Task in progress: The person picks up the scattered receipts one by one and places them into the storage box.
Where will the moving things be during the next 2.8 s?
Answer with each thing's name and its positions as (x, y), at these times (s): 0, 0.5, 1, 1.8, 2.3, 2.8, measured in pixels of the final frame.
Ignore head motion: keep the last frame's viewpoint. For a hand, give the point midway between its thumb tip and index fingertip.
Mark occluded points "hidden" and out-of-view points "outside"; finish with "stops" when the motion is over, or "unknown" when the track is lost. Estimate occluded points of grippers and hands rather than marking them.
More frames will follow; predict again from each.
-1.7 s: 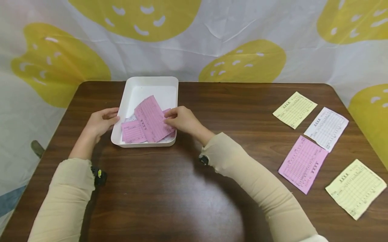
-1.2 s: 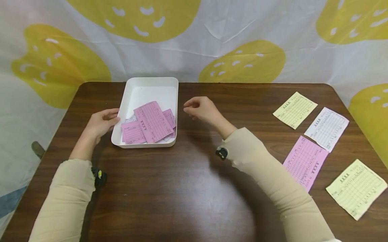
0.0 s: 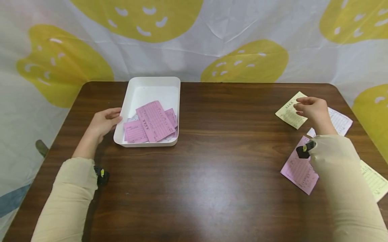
yellow receipt: (293, 111) (293, 111) (295, 110) (267, 110) (250, 108) (249, 109)
right hand: (290, 104) (289, 114) (295, 118) (273, 118) (259, 115) (260, 116)

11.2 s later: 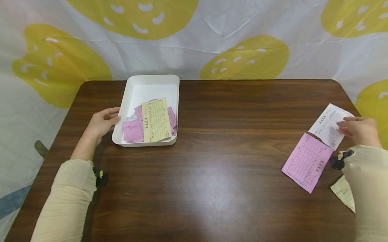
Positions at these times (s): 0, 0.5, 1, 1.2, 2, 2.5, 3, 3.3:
white receipt: hidden hidden (311, 121) (301, 120) (280, 113) (279, 111) (267, 111) (262, 104)

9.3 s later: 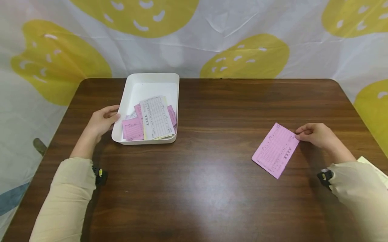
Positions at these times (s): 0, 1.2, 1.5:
pink receipt: (276, 150) (241, 109) (220, 107)
right hand: (293, 134) (268, 115) (249, 113)

